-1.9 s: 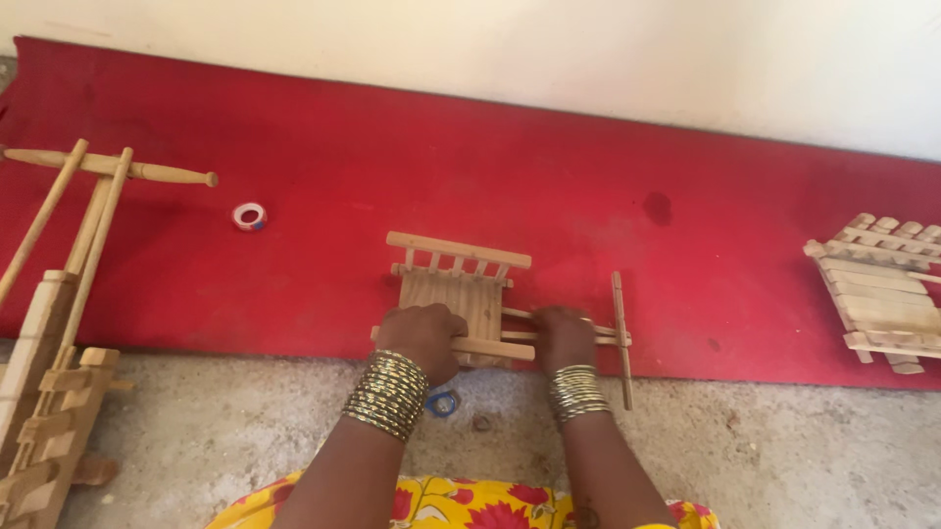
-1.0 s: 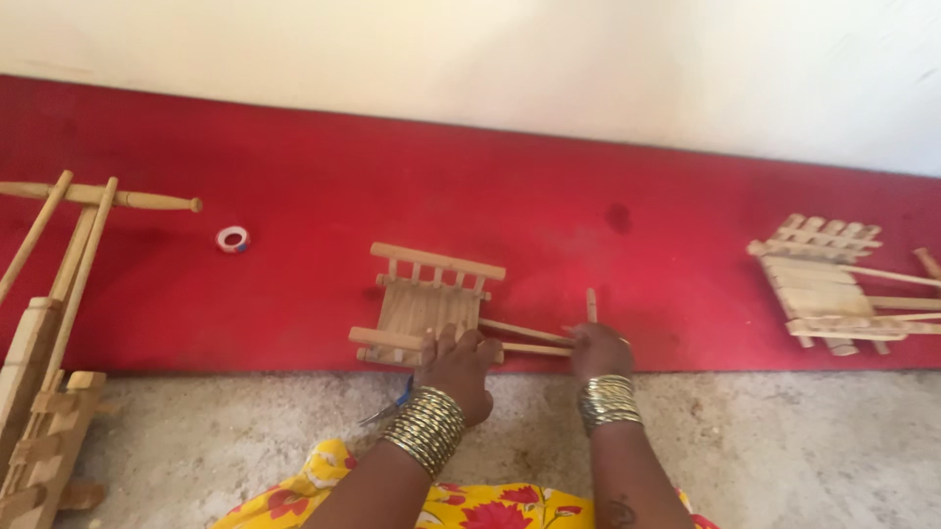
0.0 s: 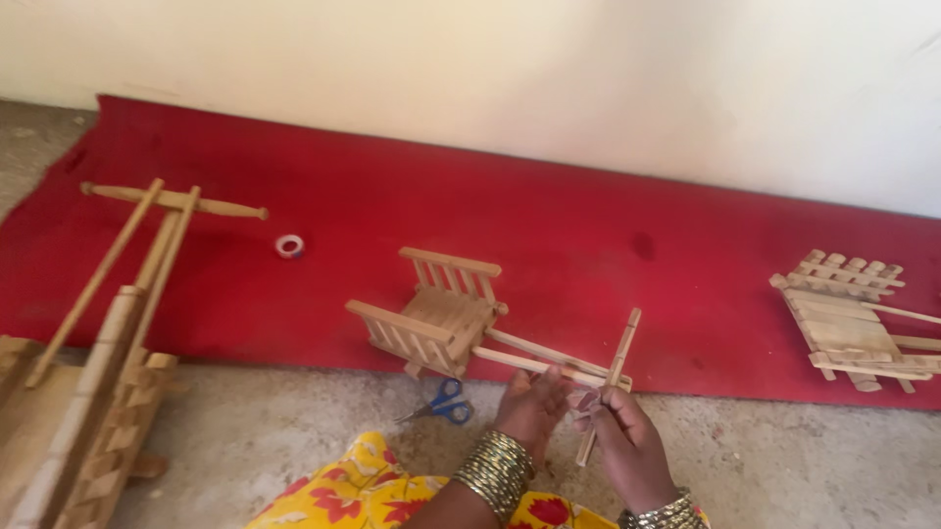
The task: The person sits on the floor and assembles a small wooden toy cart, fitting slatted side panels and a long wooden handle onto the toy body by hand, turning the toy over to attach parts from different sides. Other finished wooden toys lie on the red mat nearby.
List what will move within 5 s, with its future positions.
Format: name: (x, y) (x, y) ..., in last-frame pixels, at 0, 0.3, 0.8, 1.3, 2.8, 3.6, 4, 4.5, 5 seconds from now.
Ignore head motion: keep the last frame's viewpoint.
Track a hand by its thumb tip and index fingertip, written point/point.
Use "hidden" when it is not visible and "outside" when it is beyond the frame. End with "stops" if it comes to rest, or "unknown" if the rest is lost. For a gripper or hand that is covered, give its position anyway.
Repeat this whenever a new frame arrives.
small wooden toy cart with railed sides: (453, 322) (446, 323) (428, 310) (428, 313) (432, 307) (437, 308) (433, 305) (424, 303) (422, 305)
left hand: (556, 364)/(549, 363) (571, 395)/(544, 378) (544, 383)/(526, 371) (536, 392)/(514, 377) (555, 388)/(496, 356) (560, 401)/(516, 363) (557, 394)/(516, 352) (543, 379)/(500, 339) (538, 379)/(487, 352)
right hand: (596, 406)/(582, 405) (584, 432)/(570, 432) (567, 442)/(556, 449) (605, 391)/(599, 377) (621, 379)/(615, 371) (600, 384)/(585, 369) (599, 378)/(582, 361) (562, 420)/(539, 401) (551, 445)/(529, 425)

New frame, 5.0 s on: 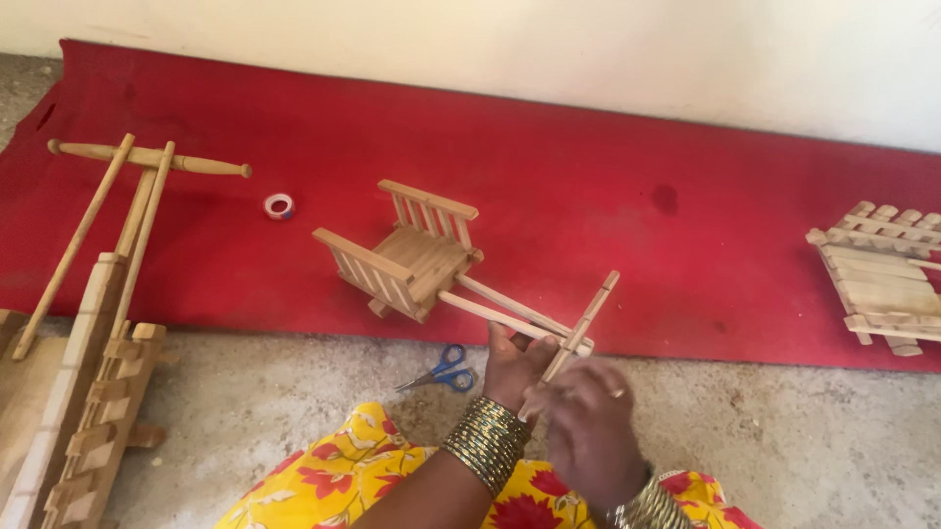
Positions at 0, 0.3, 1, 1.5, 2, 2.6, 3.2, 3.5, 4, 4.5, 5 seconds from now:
small wooden toy cart with railed sides: (425, 266) (426, 265) (423, 265) (423, 266) (426, 266) (426, 264) (496, 258) (498, 259) (503, 260) (509, 258) (521, 261)
left hand: (547, 343)/(494, 314) (549, 341)/(505, 310) (545, 336)/(504, 306) (546, 340)/(509, 302) (545, 354)/(506, 311) (541, 346)/(503, 309) (567, 383)/(549, 329) (571, 386)/(550, 331) (581, 388)/(554, 338) (592, 378)/(570, 329) (612, 379)/(576, 336)
right hand: (559, 412)/(536, 393) (560, 403)/(540, 379) (546, 400)/(535, 378) (557, 394)/(545, 368) (574, 378)/(562, 358) (570, 378)/(557, 358) (576, 372)/(568, 369) (547, 340)/(543, 339) (571, 354)/(567, 351) (572, 339)/(566, 339) (560, 332)/(556, 330)

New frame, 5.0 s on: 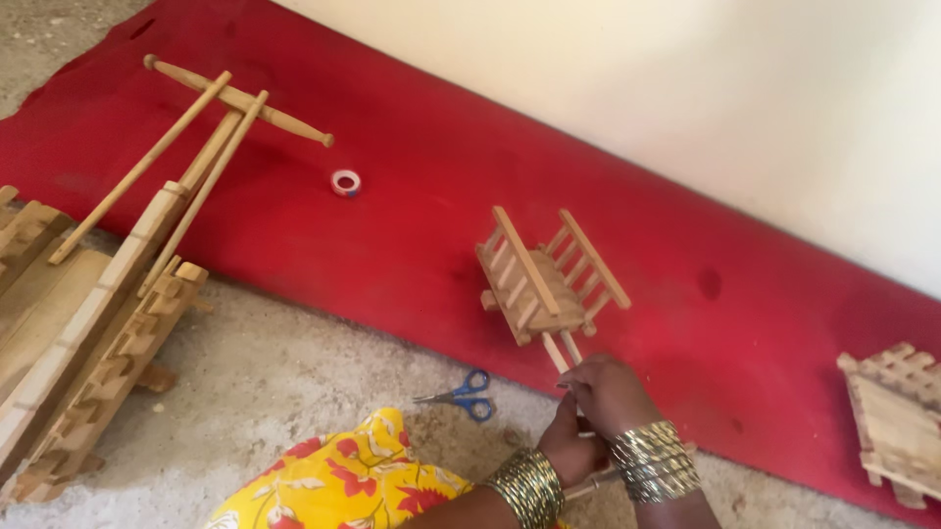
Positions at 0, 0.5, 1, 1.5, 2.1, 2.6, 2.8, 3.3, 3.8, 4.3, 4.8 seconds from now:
small wooden toy cart with railed sides: (548, 300) (560, 300) (563, 295) (550, 286) (643, 326) (617, 341) (630, 331) (619, 333) (620, 334) (613, 331) (608, 325)
left hand: (610, 444)/(582, 389) (635, 443)/(611, 396) (646, 433)/(624, 403) (617, 375)/(606, 385) (602, 399)/(618, 405) (585, 418)/(579, 440) (566, 373)/(584, 359) (597, 411)/(604, 386) (595, 462)/(605, 376) (561, 443)/(576, 349) (528, 394)/(541, 341)
right hand: (570, 381)/(567, 379) (587, 376)/(587, 372) (593, 344)/(592, 341) (736, 425)/(732, 417) (623, 444)/(613, 429) (650, 410)/(637, 396) (642, 413)/(633, 391) (605, 370)/(613, 344) (579, 372)/(582, 350) (545, 442)/(556, 406) (615, 371)/(615, 349)

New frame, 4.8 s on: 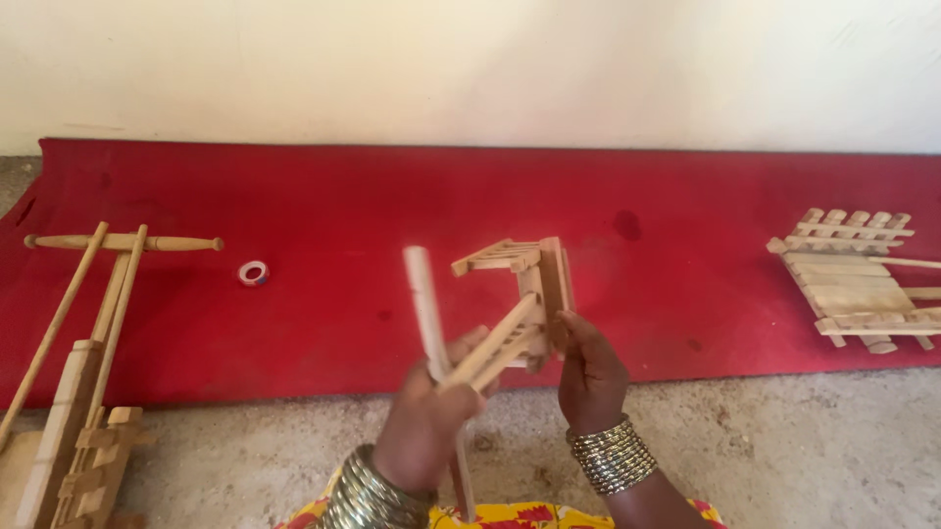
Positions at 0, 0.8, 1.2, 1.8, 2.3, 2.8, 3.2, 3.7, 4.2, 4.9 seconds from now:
small wooden toy cart with railed sides: (529, 304) (529, 303) (538, 308) (555, 321) (524, 306) (547, 318) (547, 317) (553, 314) (541, 313) (540, 314)
left hand: (475, 398)/(481, 343) (457, 372)/(477, 329) (466, 376)/(482, 344) (477, 405)/(505, 359) (403, 341)/(435, 318) (448, 378)/(481, 343) (448, 359)/(479, 333) (465, 357)/(491, 332) (442, 351)/(475, 327) (431, 351)/(465, 329)
right hand: (571, 340)/(562, 320) (559, 341)/(550, 317) (508, 407)/(489, 383) (584, 329)/(579, 304) (551, 363)/(536, 340) (566, 331)/(561, 307) (573, 358)/(564, 342) (572, 364)/(567, 356) (587, 309)/(577, 290) (591, 293)/(589, 302)

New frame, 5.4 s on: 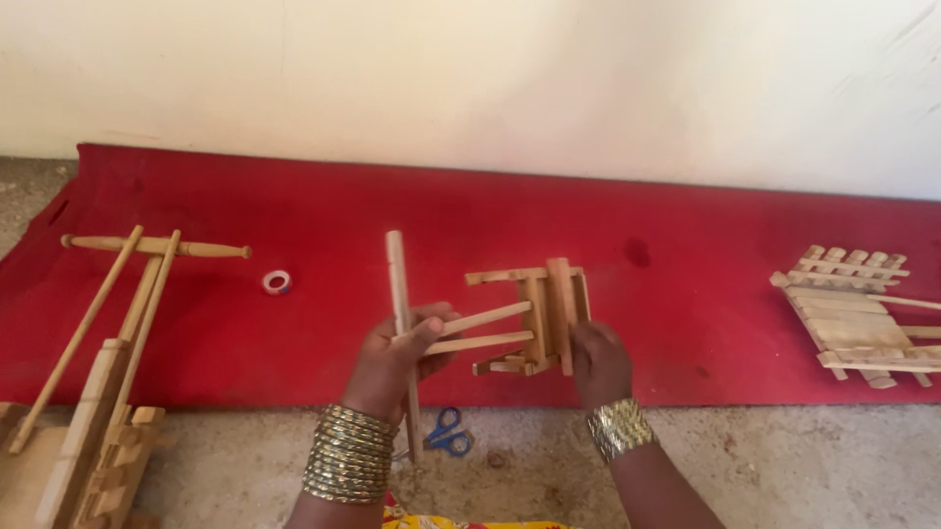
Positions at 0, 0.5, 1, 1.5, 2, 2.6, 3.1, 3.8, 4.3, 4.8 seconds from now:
small wooden toy cart with railed sides: (535, 319) (537, 308) (494, 326) (509, 341) (503, 340) (512, 342) (521, 347) stops
left hand: (435, 320)/(446, 317) (405, 326)/(448, 293) (474, 339)/(458, 315) (488, 345)/(487, 320) (479, 342)/(476, 318) (490, 347)/(491, 323) (499, 356)/(502, 326) (501, 357)/(502, 320) (495, 354)/(499, 326) (492, 358)/(494, 327)
right hand: (584, 340)/(575, 326) (579, 338)/(575, 327) (557, 348)/(552, 341) (566, 359)/(558, 346) (557, 362)/(550, 349) (562, 354)/(555, 346) (567, 341)/(564, 331) (580, 346)/(570, 333) (570, 409)/(561, 399) (573, 408)/(560, 401)

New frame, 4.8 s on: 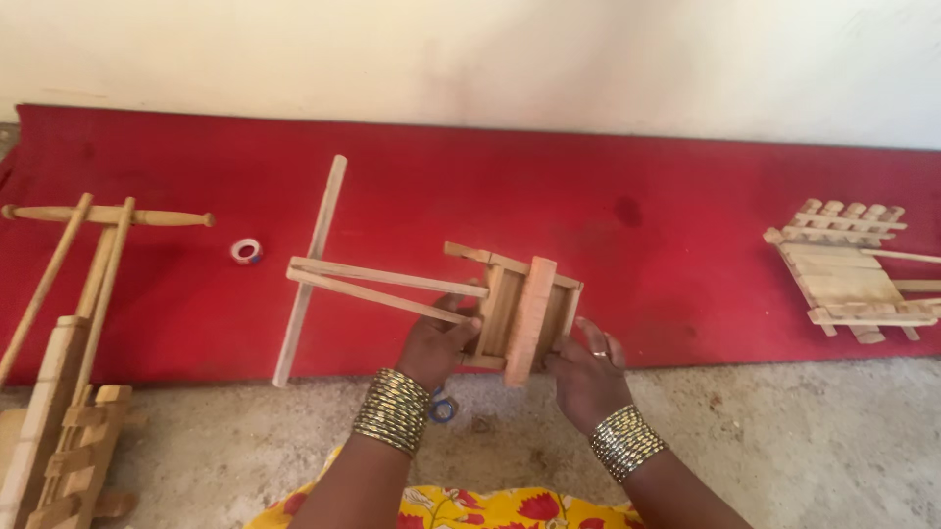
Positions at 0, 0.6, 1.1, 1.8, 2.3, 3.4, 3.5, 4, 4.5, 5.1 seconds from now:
small wooden toy cart with railed sides: (507, 313) (487, 307) (533, 323) (511, 309) (522, 314) (528, 323) (537, 329) (507, 314) (488, 307) (498, 311)
left hand: (478, 324)/(479, 292) (461, 314)/(460, 283) (510, 336)/(512, 297) (490, 313)/(488, 282) (498, 326)/(494, 288) (502, 341)/(503, 309) (516, 347)/(512, 319) (482, 326)/(483, 307) (467, 314)/(465, 286) (488, 336)/(457, 279)
right hand: (561, 371)/(547, 364) (559, 362)/(550, 346) (591, 323)/(586, 306) (547, 359)/(534, 338) (552, 347)/(539, 336) (555, 322)/(545, 308) (563, 320)/(557, 305) (512, 367)/(500, 361) (525, 332)/(515, 322) (542, 339)/(527, 324)

